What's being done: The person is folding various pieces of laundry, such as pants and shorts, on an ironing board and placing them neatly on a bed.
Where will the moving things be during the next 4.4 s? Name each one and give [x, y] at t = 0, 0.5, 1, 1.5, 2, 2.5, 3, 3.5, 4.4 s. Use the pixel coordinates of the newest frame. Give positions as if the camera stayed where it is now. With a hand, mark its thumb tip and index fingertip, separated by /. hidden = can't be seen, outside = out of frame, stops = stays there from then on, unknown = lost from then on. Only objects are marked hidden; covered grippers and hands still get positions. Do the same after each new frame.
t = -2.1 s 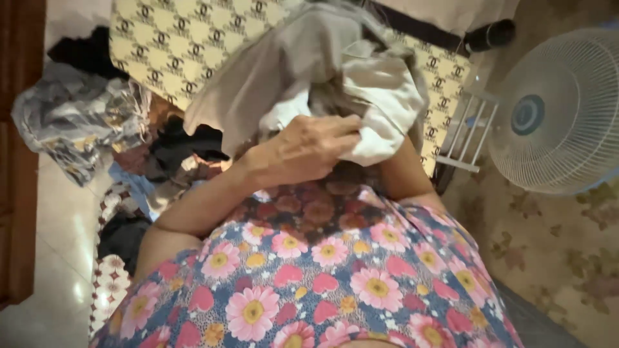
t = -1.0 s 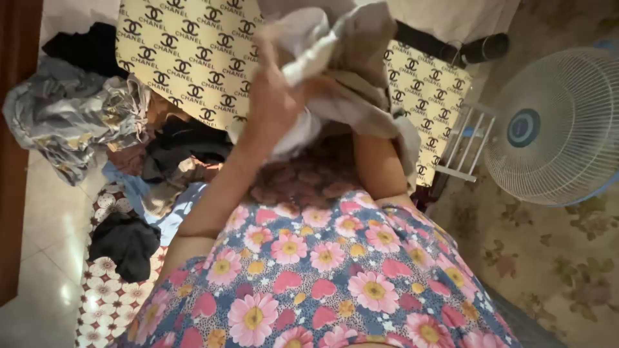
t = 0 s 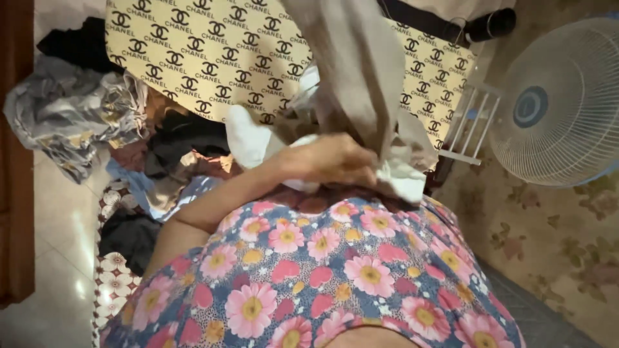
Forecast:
khaki trousers: [348, 97] [358, 97] [351, 111] [322, 96] [312, 135] [311, 116] [301, 103] [307, 104] [300, 121]
left hand: [359, 161]/[369, 148] [348, 135]/[353, 136] [350, 147]/[347, 144] [258, 28]/[257, 16] outside/[140, 3] [215, 79]/[209, 56] [217, 63]/[218, 55] [155, 20]/[157, 12] [223, 72]/[221, 73]
right hand: [392, 151]/[410, 133] [397, 171]/[414, 156] [442, 198]/[460, 187] [538, 258]/[559, 251] unknown

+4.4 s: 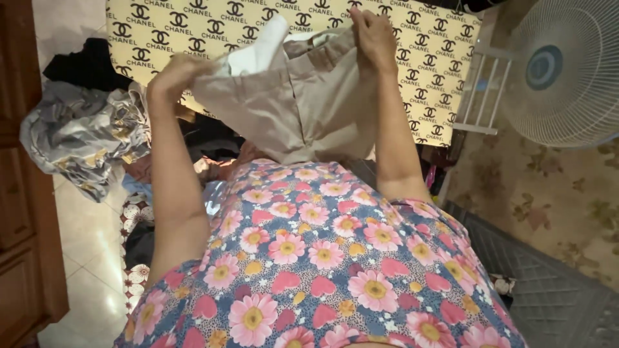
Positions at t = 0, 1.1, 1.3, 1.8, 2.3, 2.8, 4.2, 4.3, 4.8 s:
khaki trousers: [300, 102] [246, 137] [259, 116] [251, 139] [302, 67] [288, 63] [282, 63] [284, 62] [286, 57]
left hand: [211, 61]/[210, 62] [151, 138]/[150, 123] [161, 134]/[155, 121] [133, 151]/[137, 114] unknown
right hand: [352, 15]/[358, 22] [380, 145]/[363, 124] [378, 131]/[370, 112] [393, 143]/[376, 125] outside [337, 12]/outside [304, 86]/[309, 81] stops

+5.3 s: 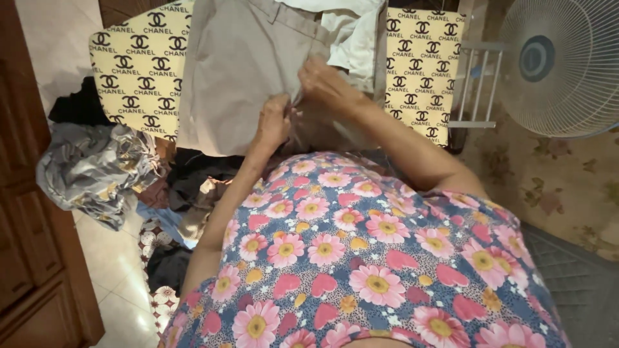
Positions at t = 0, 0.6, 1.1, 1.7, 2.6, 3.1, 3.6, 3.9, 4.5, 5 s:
khaki trousers: [276, 77] [279, 77] [290, 79] [288, 84] [282, 85] [286, 87] [303, 96] [292, 167] [307, 111] [296, 93]
left hand: [291, 107]/[287, 107] [292, 116]/[283, 117] [309, 37]/[307, 18] [298, 27]/[299, 22] [294, 18]/[293, 17] [232, 11]/[199, 2] [173, 88]/[162, 76] [170, 123]/[167, 111] [198, 120]/[199, 110] [159, 54]/[146, 41]
right hand: [303, 96]/[306, 83] [321, 39]/[319, 27] [341, 64]/[336, 51] [319, 33]/[324, 26] [320, 28]/[325, 19] [376, 28]/[373, 31] [435, 107]/[432, 109] [427, 148]/[423, 138] [417, 113]/[408, 100] [451, 48]/[460, 57]

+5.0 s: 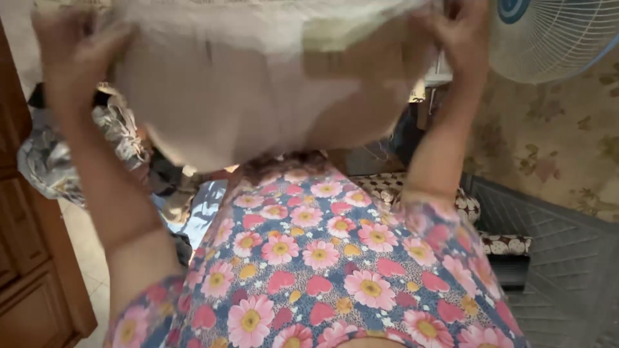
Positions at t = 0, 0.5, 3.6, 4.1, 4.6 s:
khaki trousers: [271, 82] [290, 46] [415, 111] [341, 49] [300, 45]
left hand: [127, 50]/[113, 38] [298, 94]/[277, 84] unknown
right hand: [426, 26]/[437, 34] [289, 102]/[292, 76] [328, 112]/[348, 105] [418, 125]/[421, 119] [474, 107]/[481, 89]

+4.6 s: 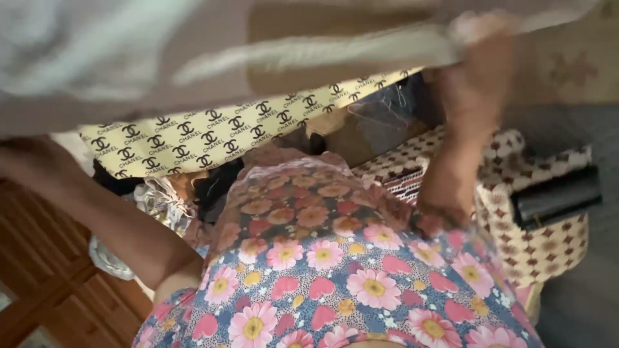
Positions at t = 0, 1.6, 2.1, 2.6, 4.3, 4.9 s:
khaki trousers: [261, 53] [249, 103] [247, 107] [217, 91] [210, 89] [192, 88]
left hand: outside/[7, 115] [138, 106]/[122, 94] [200, 75]/[178, 66] [114, 79]/[95, 56] [182, 121]/[165, 99] [189, 124]/[176, 109]
right hand: [451, 59]/[452, 39] [420, 45]/[425, 43] unknown

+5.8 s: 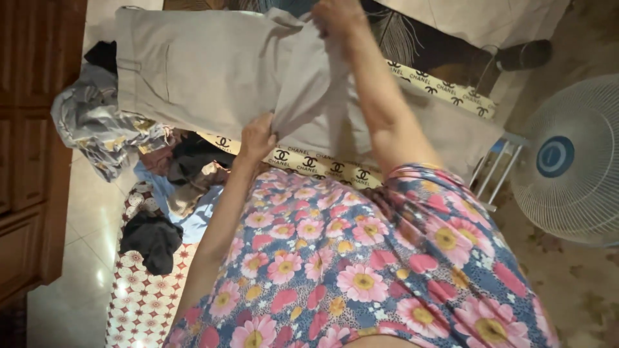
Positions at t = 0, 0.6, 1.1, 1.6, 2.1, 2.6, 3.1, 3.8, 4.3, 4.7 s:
khaki trousers: [280, 87] [314, 94] [312, 96] [318, 99] [319, 110] [313, 107] [312, 108] [306, 107] [318, 110] [307, 104]
left hand: [274, 135]/[274, 118] [288, 140]/[300, 128] [286, 143]/[292, 134] [282, 143]/[286, 138] [270, 148]/[275, 145] [353, 151]/[361, 126] [347, 154]/[355, 127] [343, 150]/[348, 123] [341, 156]/[353, 133] [341, 157]/[354, 132]
right hand: [322, 29]/[322, 21] [429, 145]/[435, 142] [468, 112]/[470, 119] unknown

